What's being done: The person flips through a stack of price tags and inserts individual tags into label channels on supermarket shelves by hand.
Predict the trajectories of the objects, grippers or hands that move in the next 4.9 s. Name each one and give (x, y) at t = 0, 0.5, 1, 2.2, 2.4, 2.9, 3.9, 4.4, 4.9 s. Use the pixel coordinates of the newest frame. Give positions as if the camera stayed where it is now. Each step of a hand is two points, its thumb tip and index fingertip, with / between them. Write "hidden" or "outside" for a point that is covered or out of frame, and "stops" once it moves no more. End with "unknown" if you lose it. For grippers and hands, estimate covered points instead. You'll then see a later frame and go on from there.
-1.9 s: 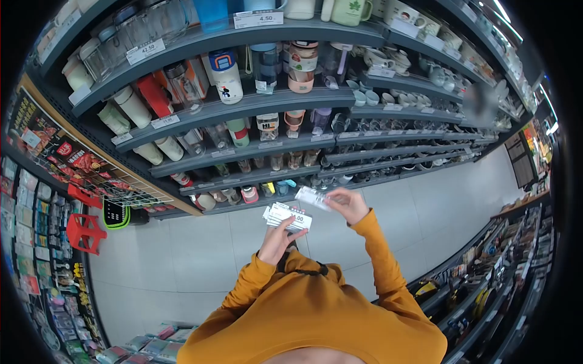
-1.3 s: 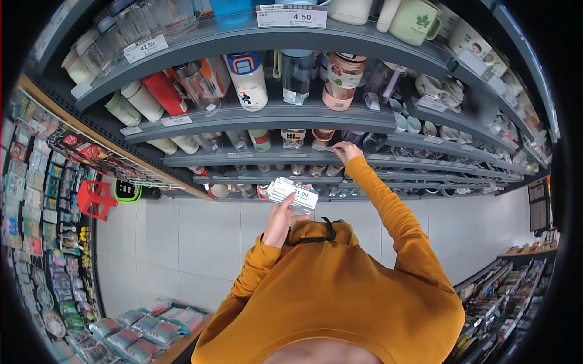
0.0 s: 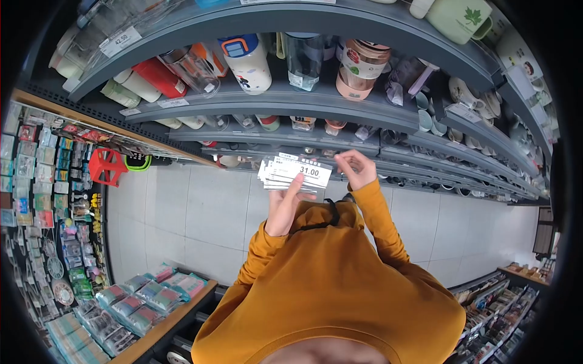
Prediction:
stack of white price tags: (294, 175) (300, 198) (358, 238) (439, 233) (449, 221) (472, 220) (482, 243) stops
31.00 price tag: (302, 170) (314, 193) (382, 232) (470, 213) (508, 179) hidden hidden hidden hidden
6.50 price tag: hidden hidden hidden (441, 235) (450, 224) (473, 221) (483, 243) stops
left hand: (299, 175)/(301, 162) (312, 203)/(308, 185) (367, 242)/(364, 226) (444, 237)/(443, 224) (454, 225)/(452, 210) (477, 223)/(475, 210) (485, 244)/(484, 233) stops
right hand: (336, 161)/(336, 159) (334, 199)/(332, 184) (401, 237)/(401, 222) (474, 225)/(475, 216) (513, 195)/(513, 190) unknown

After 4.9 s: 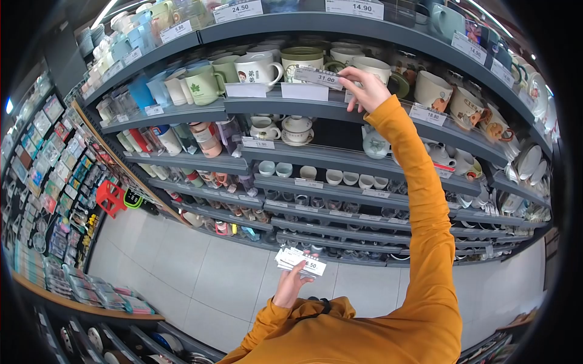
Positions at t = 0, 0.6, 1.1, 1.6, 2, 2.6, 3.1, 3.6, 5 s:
stack of white price tags: (301, 262) (302, 263) (303, 263) (310, 261) (311, 261) (309, 262) (306, 264) (300, 265) (224, 246)
31.00 price tag: (319, 77) (302, 80) (300, 78) (312, 73) (310, 81) (308, 90) stops
6.50 price tag: (304, 263) (306, 264) (306, 263) (313, 261) (314, 261) (313, 262) (310, 264) (304, 266) (242, 243)
blank white label holder: (304, 92) (290, 92) (292, 90) (301, 89) (301, 89) (309, 92) (313, 91) (310, 92) hidden
left hand: (303, 263)/(307, 253) (305, 265)/(309, 254) (306, 263)/(309, 253) (313, 261)/(317, 253) (313, 261)/(317, 252) (312, 263)/(316, 254) (309, 264)/(314, 255) (302, 265)/(308, 257) (231, 248)/(242, 241)
right hand: (342, 80)/(339, 79) (325, 79)/(321, 79) (318, 79)/(315, 73) (328, 75)/(326, 73) (327, 81)/(322, 77) (329, 82)/(318, 78) (325, 81)/(328, 80) (321, 82)/(331, 83) (252, 250)/(258, 236)

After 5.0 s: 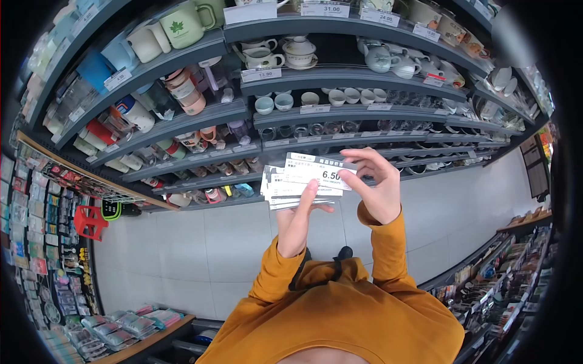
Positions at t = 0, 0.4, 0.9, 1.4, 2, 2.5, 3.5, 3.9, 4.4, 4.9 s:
stack of white price tags: (297, 187) (344, 186) (408, 215) (423, 208) (379, 164) (365, 154) (373, 163) (432, 166) (468, 203) (471, 211)
6.50 price tag: (321, 173) (357, 178) (412, 204) (426, 178) (353, 99) (350, 101) (350, 108) stops
24.50 price tag: hidden hidden (411, 218) (425, 208) (382, 164) (367, 154) (376, 162) (434, 163) (470, 199) (473, 205)
left hand: (311, 184)/(316, 172) (355, 186)/(358, 176) (415, 213)/(413, 205) (431, 204)/(424, 197) (384, 162)/(380, 154) (369, 151)/(366, 146) (379, 161)/(374, 153) (440, 167)/(431, 150) (475, 204)/(468, 189) (477, 212)/(471, 197)
right hand: (342, 174)/(343, 155) (382, 184)/(383, 170) (434, 208)/(432, 197) (445, 185)/(442, 178) (370, 98)/(367, 96) (366, 98)/(363, 96) (384, 133)/(384, 126) (436, 172)/(436, 166) (478, 200)/(478, 194) (481, 206)/(482, 200)

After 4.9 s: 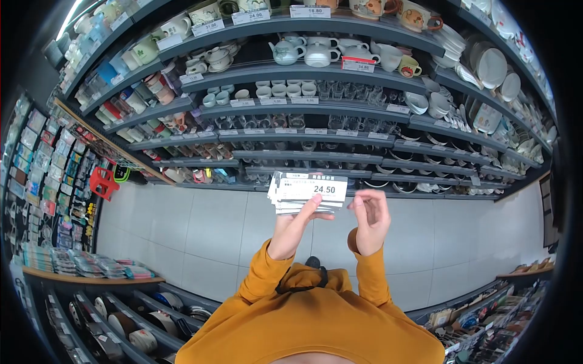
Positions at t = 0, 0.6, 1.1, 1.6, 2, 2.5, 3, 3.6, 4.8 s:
stack of white price tags: (307, 194) (300, 202) (297, 204) (293, 205) (293, 204) (267, 206) (200, 213) (121, 209) (162, 131)
24.50 price tag: (312, 187) (307, 195) (307, 197) (302, 198) (305, 199) (285, 196) (212, 206) (127, 202) (171, 120)
left hand: (316, 197)/(318, 178) (311, 206)/(316, 194) (307, 209)/(312, 194) (302, 208)/(308, 195) (301, 208)/(305, 187) (273, 206)/(283, 193) (207, 210)/(215, 201) (119, 208)/(127, 193) (166, 124)/(171, 122)
right hand: (355, 201)/(359, 192) (336, 202)/(340, 184) (332, 203)/(337, 187) (328, 208)/(335, 185) (327, 208)/(336, 187) (305, 208)/(315, 183) (228, 215)/(234, 191) (133, 208)/(135, 193) (174, 121)/(178, 111)

